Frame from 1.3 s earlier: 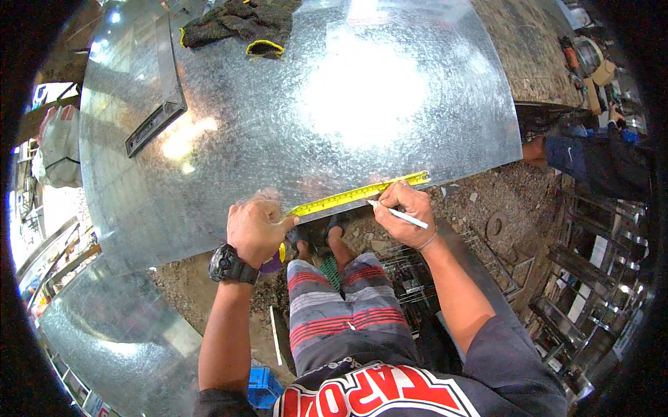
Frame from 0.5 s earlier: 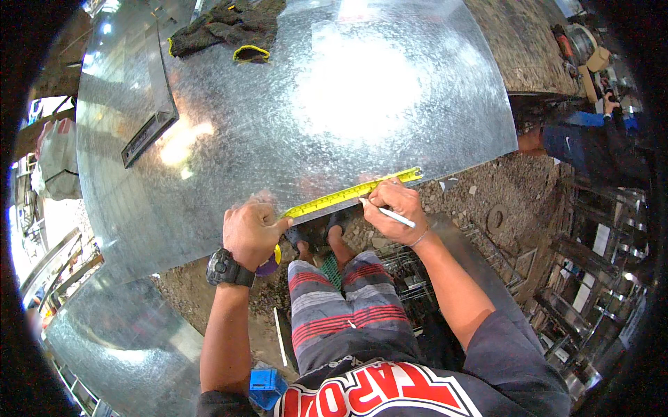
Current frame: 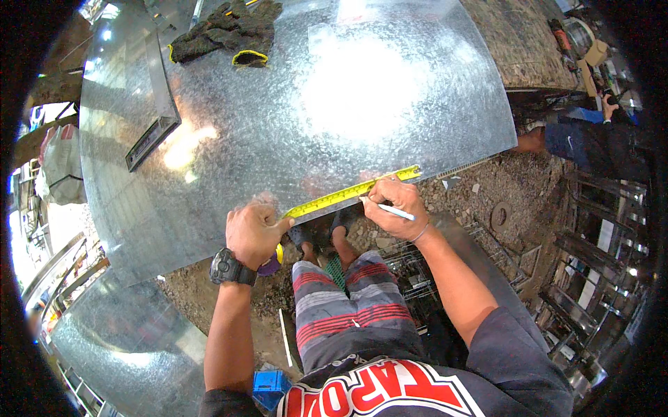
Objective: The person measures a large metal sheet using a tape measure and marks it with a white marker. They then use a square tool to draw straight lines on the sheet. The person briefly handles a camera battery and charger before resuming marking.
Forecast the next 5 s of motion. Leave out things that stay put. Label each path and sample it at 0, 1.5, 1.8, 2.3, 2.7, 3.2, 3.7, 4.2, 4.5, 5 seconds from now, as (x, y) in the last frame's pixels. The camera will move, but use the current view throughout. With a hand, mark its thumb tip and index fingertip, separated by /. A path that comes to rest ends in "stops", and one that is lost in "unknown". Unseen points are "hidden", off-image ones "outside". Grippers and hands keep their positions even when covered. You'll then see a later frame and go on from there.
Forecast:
purple and yellow tape measure: (270, 260) (127, 221) stops
white marker: (389, 208) (437, 225) (405, 287) (385, 325) (341, 326) (271, 305) (261, 279) (236, 305) (245, 316) (243, 321)
metal try square: (165, 126) (165, 126) (165, 126) (158, 133) (201, 288) (233, 309) (217, 280) (197, 317) (202, 330) (192, 325)
left hand: (289, 223)/(265, 231) (146, 187)/(135, 198) (147, 167)/(132, 157) (158, 156)/(147, 142) (203, 304)/(180, 282) (231, 323)/(216, 304) (218, 300)/(199, 269) (220, 327)/(199, 301) (220, 331)/(200, 307) (208, 324)/(194, 301)
right hand: (366, 202)/(380, 206) (437, 206)/(421, 200) (409, 267)/(399, 255) (393, 315)/(384, 299) (322, 310)/(313, 304) (243, 309)/(244, 299) (235, 278)/(236, 269) (212, 314)/(210, 303) (220, 318)/(219, 308) (220, 312)/(221, 306)

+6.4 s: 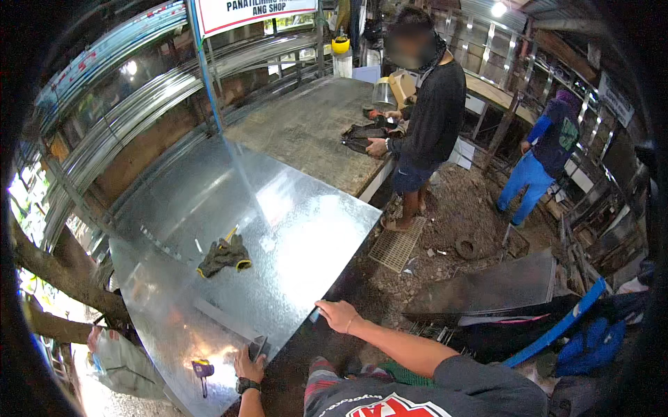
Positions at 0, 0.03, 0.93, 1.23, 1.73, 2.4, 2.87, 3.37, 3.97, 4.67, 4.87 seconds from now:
white marker: (315, 311) (314, 305) (307, 250) (313, 242) (330, 209) (358, 176) (362, 151) hidden hidden hidden hidden
metal try square: (254, 345) (257, 342) (260, 320) (262, 312) stops
black box device with antennas: hidden hidden hidden hidden (383, 133) (381, 148) (374, 146) (350, 158) (354, 160) (347, 152) (346, 151)
short black power cable: hidden hidden hidden hidden hidden hidden hidden (360, 141) (370, 129) (388, 115) (396, 107)
left hand: (267, 359)/(250, 347) (266, 357)/(249, 344) (298, 237)/(303, 241) (320, 237)/(317, 239) (337, 204)/(336, 210) (363, 174)/(362, 178) (369, 146)/(364, 153) (351, 156)/(346, 163) (354, 159)/(350, 167) (346, 152)/(344, 158) (344, 150)/(343, 156)
right hand: (327, 315)/(324, 308) (322, 310)/(322, 303) (321, 249)/(316, 245) (365, 180)/(362, 179) (389, 139)/(388, 136) (379, 157)/(383, 144) (372, 155)/(378, 140) (392, 141)/(392, 138) (372, 131)/(373, 131) (391, 121)/(386, 120) (401, 116)/(396, 114)

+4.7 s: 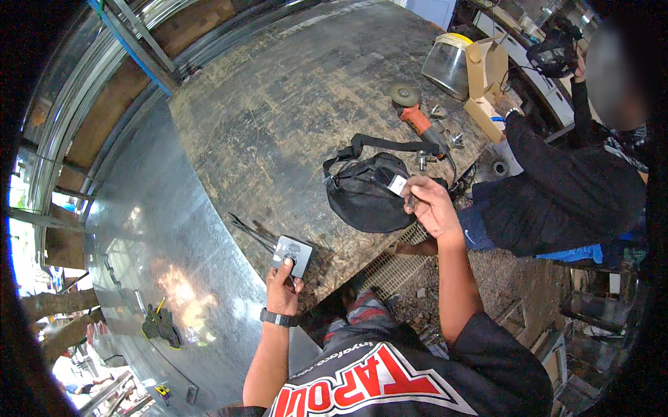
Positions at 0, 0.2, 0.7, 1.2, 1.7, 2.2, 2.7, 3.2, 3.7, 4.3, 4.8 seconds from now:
white marker: hidden hidden (290, 271) (291, 268) hidden hidden hidden hidden hidden (319, 258) (315, 264)
black box device with antennas: (291, 255) (289, 255) (286, 244) (284, 243) (289, 240) (289, 244) (292, 248) (279, 250) (276, 235) (314, 225) (308, 224)
black battery pack with white label: (391, 181) (391, 181) (391, 181) (391, 181) (391, 181) (391, 181) (391, 181) (386, 174) (388, 194) (359, 215) (356, 220)
short black power cable: (410, 195) (432, 204) (370, 222) (330, 238) (319, 249) (321, 248) (325, 248) (329, 236) (339, 226) (351, 213) (345, 212)
left hand: (287, 261)/(287, 259) (282, 258)/(285, 258) (268, 249)/(282, 244) (265, 246)/(283, 242) (266, 241)/(291, 235) (288, 250)/(291, 244) (293, 252)/(291, 242) (283, 263)/(270, 236) (265, 244)/(267, 224) (294, 229)/(310, 225) (293, 231)/(307, 230)
right hand: (415, 189)/(408, 179) (438, 206)/(431, 192) (366, 236)/(372, 230) (333, 248)/(337, 241) (323, 253)/(329, 253) (323, 250)/(329, 254) (331, 236)/(334, 231) (382, 190)/(393, 162) (400, 196)/(385, 171) (354, 235)/(348, 197) (353, 228)/(357, 202)

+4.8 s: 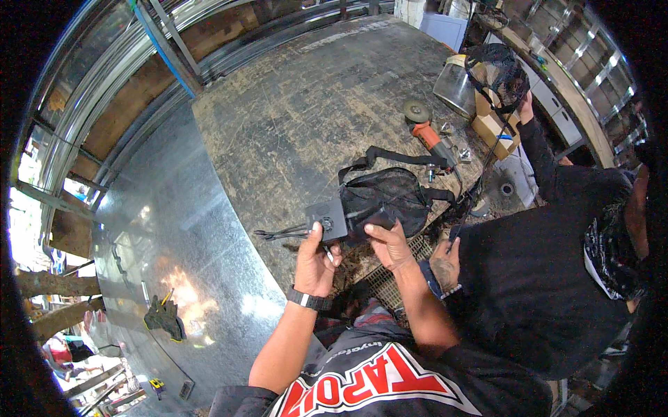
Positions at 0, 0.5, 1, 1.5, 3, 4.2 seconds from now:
white marker: (331, 257) hidden hidden hidden hidden (325, 198)
black box device with antennas: (328, 220) (313, 203) (283, 188) (335, 216) (385, 214) (378, 210)
short black power cable: (362, 212) (345, 186) hidden hidden hidden hidden
left hand: (314, 225)/(325, 226) (302, 212)/(309, 212) (237, 204)/(264, 179) (328, 224)/(323, 219) (386, 219)/(368, 217) (334, 200)/(329, 193)
right hand: (367, 229)/(372, 206) (360, 223)/(374, 203) (369, 213)/(390, 208) (377, 203)/(374, 204) (420, 234)/(417, 233) (400, 162)/(389, 161)

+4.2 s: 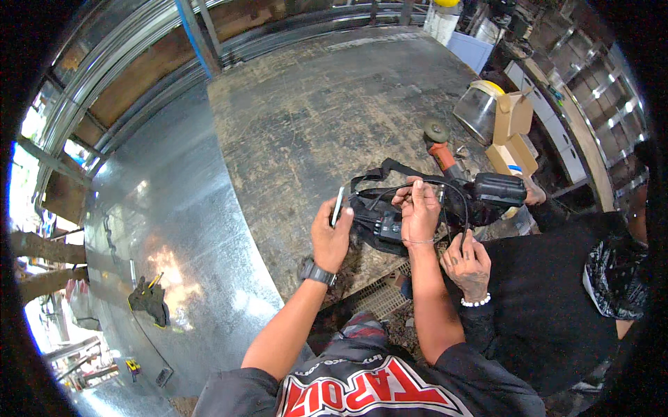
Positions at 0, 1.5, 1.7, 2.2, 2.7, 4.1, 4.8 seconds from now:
white marker: (338, 206) (370, 215) (376, 220) (379, 223) (385, 222) (321, 276) (438, 230)
black mesh head camera rig with cable: (491, 198) (491, 198) (491, 198) (491, 198) (491, 198) (491, 198) (467, 229)
left hand: (347, 210)/(343, 202) (376, 225)/(372, 224) (380, 230)/(376, 228) (382, 230)/(379, 231) (383, 230)/(377, 229) (328, 277)/(324, 278) (453, 236)/(444, 228)
right hand: (419, 182)/(407, 179) (410, 177)/(411, 177) (404, 221)/(412, 205) (401, 249)/(406, 213) (404, 249)/(406, 214) (402, 277)/(424, 254) (491, 224)/(497, 190)

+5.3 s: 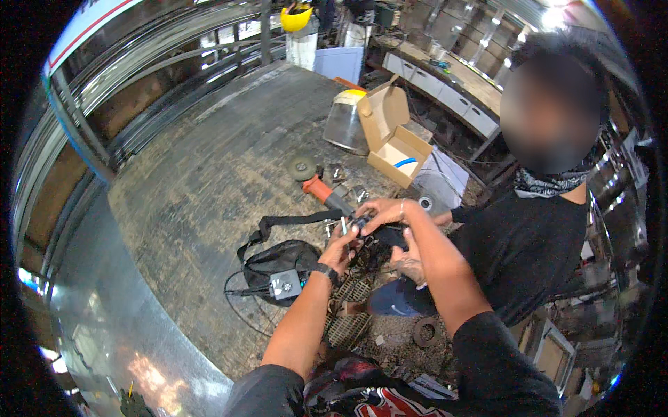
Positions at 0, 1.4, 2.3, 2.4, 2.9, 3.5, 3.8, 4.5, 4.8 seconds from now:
white marker: (343, 226) (271, 232) (216, 402) (215, 407) (225, 406) outside outside outside outside
black mesh head camera rig with cable: (365, 229) (289, 243) (333, 250) (333, 250) (333, 250) (333, 250) hidden hidden hidden
small black lens cap: hidden hidden (415, 148) (408, 161) hidden hidden hidden hidden hidden
small cardboard box: (394, 136) (394, 136) (394, 136) (394, 136) (389, 129) (346, 203) (346, 203) (346, 203) hidden
left hand: (356, 227)/(351, 219) (265, 237)/(280, 221) (214, 402)/(216, 391) (213, 404)/(216, 394) (228, 407)/(226, 401) outside outside outside outside
right hand: (364, 235)/(358, 217) (312, 251)/(296, 210) (419, 144)/(416, 145) (417, 144)/(415, 144) (365, 111)/(363, 113) unknown

